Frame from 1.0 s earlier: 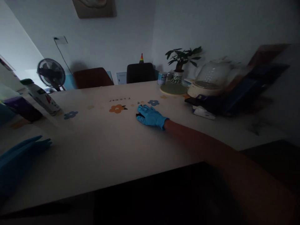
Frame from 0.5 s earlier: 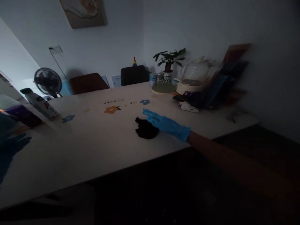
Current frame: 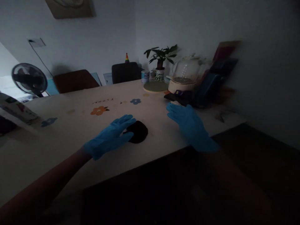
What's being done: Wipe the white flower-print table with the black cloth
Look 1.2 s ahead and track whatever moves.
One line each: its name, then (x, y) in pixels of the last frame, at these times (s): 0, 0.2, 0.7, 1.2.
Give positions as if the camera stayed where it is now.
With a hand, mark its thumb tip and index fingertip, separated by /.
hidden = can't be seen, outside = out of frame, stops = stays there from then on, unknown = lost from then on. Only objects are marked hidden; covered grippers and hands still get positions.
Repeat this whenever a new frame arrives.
black cloth: (137, 132) (140, 132) (149, 134) (162, 151)
left hand: (129, 133)/(133, 120) (144, 133)/(146, 123) (146, 129)/(153, 127) (168, 134)/(171, 128)
right hand: (183, 106)/(175, 105) (197, 109)/(182, 109) (201, 110)/(185, 109) (200, 112)/(184, 111)

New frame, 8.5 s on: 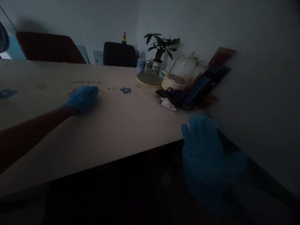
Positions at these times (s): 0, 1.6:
left hand: (97, 88)/(97, 91) (113, 93)/(113, 96)
right hand: (240, 146)/(208, 123) (192, 147)/(201, 130)

